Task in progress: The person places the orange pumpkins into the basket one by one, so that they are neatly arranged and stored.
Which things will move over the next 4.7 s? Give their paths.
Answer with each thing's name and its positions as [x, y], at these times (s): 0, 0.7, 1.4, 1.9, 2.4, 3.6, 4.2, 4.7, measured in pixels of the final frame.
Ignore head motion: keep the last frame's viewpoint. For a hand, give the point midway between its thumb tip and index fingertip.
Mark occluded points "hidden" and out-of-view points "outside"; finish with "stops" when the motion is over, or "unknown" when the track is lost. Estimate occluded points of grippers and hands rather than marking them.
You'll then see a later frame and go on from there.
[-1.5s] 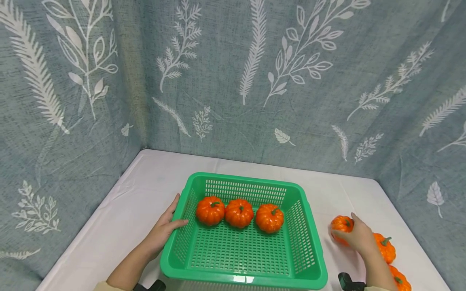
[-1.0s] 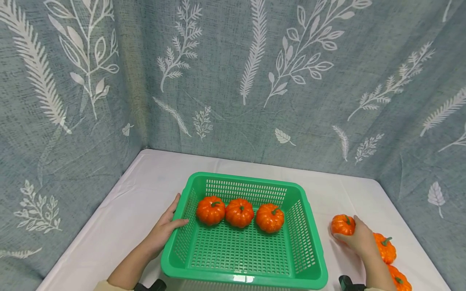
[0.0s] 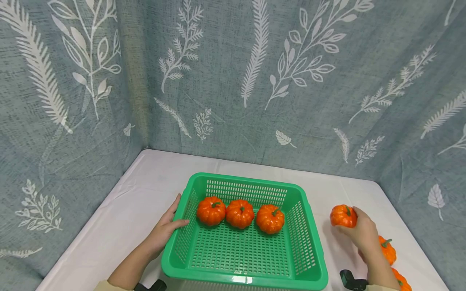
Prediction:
small orange pumpkin: [344, 218] [334, 200] [311, 190] [284, 192] [254, 199] [212, 240] [207, 245] [204, 246]
right hand: [333, 215] [322, 197] [300, 188] [273, 190] [245, 197] [204, 236] [199, 241] [195, 242]

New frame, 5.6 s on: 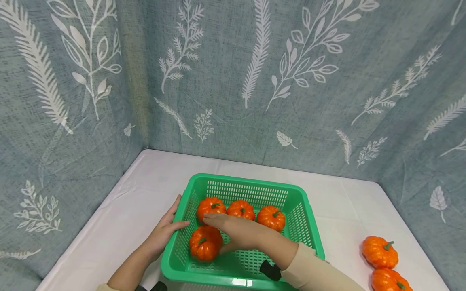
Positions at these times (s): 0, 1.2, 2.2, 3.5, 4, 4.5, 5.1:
small orange pumpkin: [392, 283] [392, 283] [392, 283] [392, 283] [394, 277] [395, 273] [372, 230]
right hand: [203, 234] [285, 206] [362, 238] unknown

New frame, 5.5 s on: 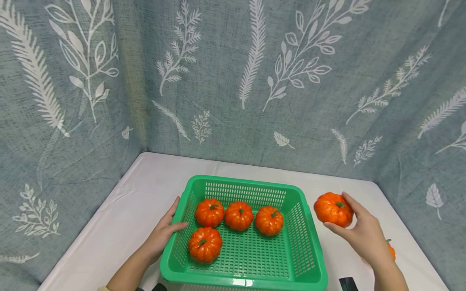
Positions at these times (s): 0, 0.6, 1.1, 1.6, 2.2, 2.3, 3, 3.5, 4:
small orange pumpkin: [333, 210] [296, 204] [269, 207] [246, 222] [238, 238] [238, 239] [236, 245] stops
right hand: [322, 206] [284, 200] [258, 204] [236, 218] [226, 234] [226, 235] [224, 240] [227, 242] [230, 236]

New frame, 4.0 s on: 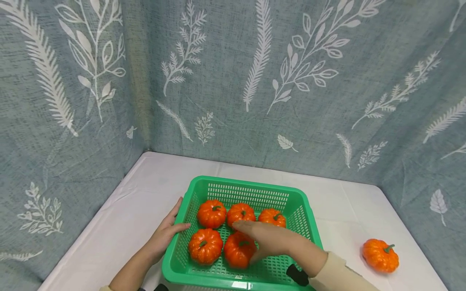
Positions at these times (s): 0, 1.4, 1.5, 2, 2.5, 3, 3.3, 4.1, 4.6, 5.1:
small orange pumpkin: [381, 256] [381, 256] [381, 256] [381, 256] [381, 256] [380, 255] [377, 250] [351, 214] [320, 208] [293, 214]
right hand: [232, 239] [362, 216] [368, 222] [370, 241] [365, 246] [364, 248] [363, 242] [336, 208] [305, 201] [278, 209]

